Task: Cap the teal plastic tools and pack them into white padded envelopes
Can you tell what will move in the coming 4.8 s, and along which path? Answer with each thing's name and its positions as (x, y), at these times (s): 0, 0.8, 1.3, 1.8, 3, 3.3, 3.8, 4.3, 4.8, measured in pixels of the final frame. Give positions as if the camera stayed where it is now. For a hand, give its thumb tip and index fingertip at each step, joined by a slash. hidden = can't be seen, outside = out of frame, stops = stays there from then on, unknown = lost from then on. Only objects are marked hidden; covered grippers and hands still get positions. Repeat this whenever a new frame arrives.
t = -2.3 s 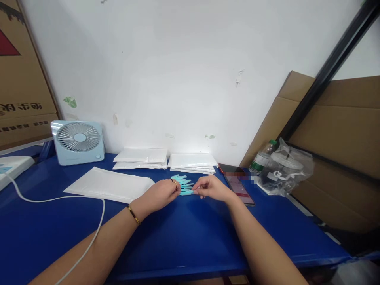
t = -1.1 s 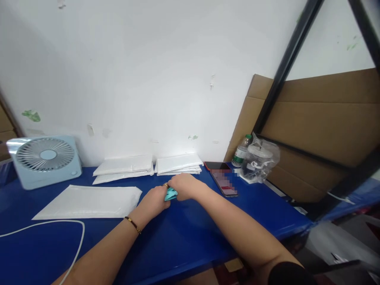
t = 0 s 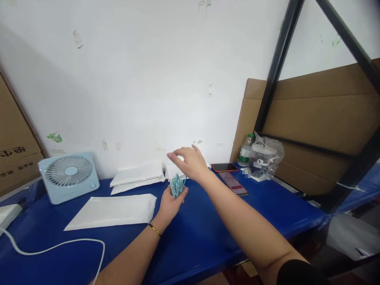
bundle of teal plastic tools: (177, 186) (184, 201) (194, 193) (209, 172) (208, 173) (202, 172) (193, 176) (188, 184) (180, 186)
white padded envelope: (114, 211) (114, 211) (114, 211) (117, 212) (163, 191) (168, 192) (161, 201) (156, 201) (176, 186)
left hand: (188, 189)/(184, 193) (193, 208)/(188, 209) (199, 209)/(188, 220) (123, 230)/(141, 198) (163, 198)/(169, 179) (170, 198)/(176, 181) (178, 193)/(180, 179) (179, 193)/(178, 185) (181, 198)/(180, 178)
right hand: (166, 159)/(169, 161) (174, 191)/(174, 195) (199, 208)/(184, 200) (208, 160)/(208, 160) (209, 159)/(207, 164) (200, 163)/(193, 165) (184, 173)/(177, 167) (193, 168)/(185, 166) (196, 185)/(185, 182)

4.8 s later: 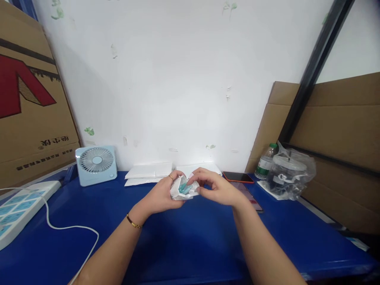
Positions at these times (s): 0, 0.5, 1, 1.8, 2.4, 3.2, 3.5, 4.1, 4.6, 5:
white padded envelope: (178, 188) (185, 212) (178, 232) (173, 238) (156, 188) (153, 168) stops
white padded envelope: (196, 168) (196, 168) (196, 168) (196, 168) (196, 168) (198, 170) (198, 168) (182, 191) (175, 190) (169, 181)
left hand: (184, 200)/(186, 180) (183, 219)/(195, 196) (197, 278)/(204, 270) (178, 284)/outside (139, 253)/(134, 235) (147, 241)/(141, 223) (160, 235)/(155, 213) (175, 203)/(182, 180) (164, 194)/(177, 184) (155, 183)/(170, 174)
right hand: (200, 190)/(189, 184) (213, 226)/(201, 213) (235, 270)/(216, 265) (205, 259)/(199, 246) (184, 182)/(182, 181) (212, 163)/(217, 164) (213, 159)/(214, 160) (206, 186)/(211, 180) (212, 186)/(213, 182) (209, 189)/(209, 183)

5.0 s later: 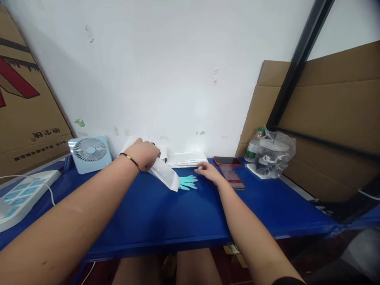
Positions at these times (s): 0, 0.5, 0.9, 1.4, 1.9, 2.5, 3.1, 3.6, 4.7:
white padded envelope: (154, 165) (133, 160) (124, 170) (114, 182) stops
pile of teal plastic tools: (188, 183) (181, 184) (174, 189) (179, 189) (178, 192) (175, 189) (168, 187) stops
teal plastic tool: hidden hidden hidden hidden hidden hidden (174, 181) (170, 176) (170, 172)
left hand: (140, 167)/(157, 159) (118, 162)/(137, 151) unknown
right hand: (196, 172)/(197, 167) (173, 190)/(170, 180) (176, 194)/(171, 181) (200, 163)/(192, 168) (184, 169)/(178, 176) (200, 195)/(196, 189) (183, 183)/(184, 183) (190, 178)/(191, 175) (184, 184)/(185, 183)

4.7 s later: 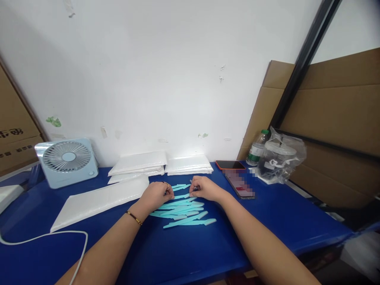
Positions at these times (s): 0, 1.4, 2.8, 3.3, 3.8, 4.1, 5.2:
teal plastic tool: hidden hidden (183, 206) (183, 206) (181, 198) (180, 194) hidden
right hand: (190, 196)/(190, 194) (199, 195)/(198, 193) (192, 198)/(191, 196) (199, 193)/(200, 191) (194, 198)/(195, 197) (195, 193)/(196, 191) (199, 194)/(198, 195)

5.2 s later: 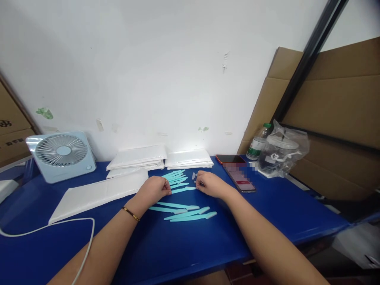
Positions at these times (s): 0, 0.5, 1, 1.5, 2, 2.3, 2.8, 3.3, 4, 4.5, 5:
teal plastic tool: (178, 206) (178, 206) (180, 200) (176, 188) hidden hidden hidden hidden hidden hidden hidden
teal plastic tool: (166, 210) (166, 210) (166, 210) (166, 210) (180, 197) (179, 189) hidden hidden hidden hidden hidden
teal plastic tool: (187, 214) (187, 214) (187, 214) (187, 214) (187, 214) (187, 214) (187, 208) (183, 196) (184, 196) hidden hidden
teal plastic tool: (194, 218) (194, 218) (194, 218) (194, 218) (194, 218) (194, 218) (194, 218) (194, 218) (190, 209) (175, 178) (173, 179)
clear plastic cap: hidden hidden hidden hidden hidden hidden hidden hidden (201, 207) (197, 175) (192, 176)
left hand: (172, 192)/(169, 195) (169, 189)/(167, 191) (172, 201)/(169, 201) (168, 193)/(166, 189) (177, 200)/(174, 200) (174, 193)/(172, 192) (182, 207)/(180, 208) (176, 199)/(174, 199) (181, 210)/(179, 213) (173, 181)/(175, 184) (173, 181)/(173, 180)
right hand: (199, 188)/(198, 190) (197, 185)/(196, 184) (193, 205)/(192, 199) (201, 183)/(199, 181) (191, 201)/(190, 197) (199, 187)/(197, 185) (203, 210)/(200, 205) (206, 192)/(202, 190) (205, 210)/(205, 205) (200, 178)/(199, 177) (197, 177)/(196, 173)

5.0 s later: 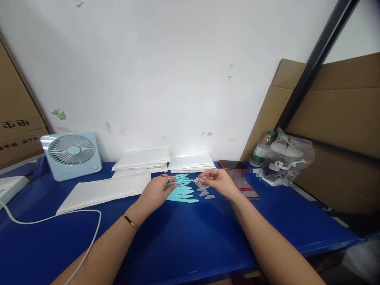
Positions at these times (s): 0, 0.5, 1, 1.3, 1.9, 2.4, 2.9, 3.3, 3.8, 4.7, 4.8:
pile of teal plastic tools: (181, 191) (181, 191) (181, 191) (181, 191) (186, 203) (188, 212) (185, 214) stops
teal plastic tool: (178, 182) (178, 183) (178, 184) (182, 185) (192, 172) (181, 184) (181, 184) hidden hidden hidden hidden
teal plastic tool: hidden hidden hidden hidden hidden hidden (187, 197) (187, 197) (187, 197) (187, 190) (187, 190)
clear plastic cap: (197, 180) (195, 179) (191, 181) (191, 184) (204, 172) (191, 185) hidden hidden hidden hidden hidden
left hand: (177, 184)/(177, 183) (177, 184)/(177, 184) (178, 185)/(178, 186) (182, 188)/(182, 183) (189, 214)/(188, 192) (189, 200)/(190, 190) (172, 191)/(176, 185) (174, 188)/(176, 180) (179, 191)/(180, 184) (177, 190)/(176, 195) (177, 190)/(176, 195)
right hand: (201, 181)/(200, 177) (200, 176)/(200, 179) (197, 178)/(197, 182) (198, 181)/(197, 183) (207, 173)/(206, 172) (199, 176)/(195, 175) (199, 183)/(200, 184) (196, 184)/(194, 186) (199, 184)/(197, 184) (205, 189)/(203, 188) (202, 189)/(199, 189)

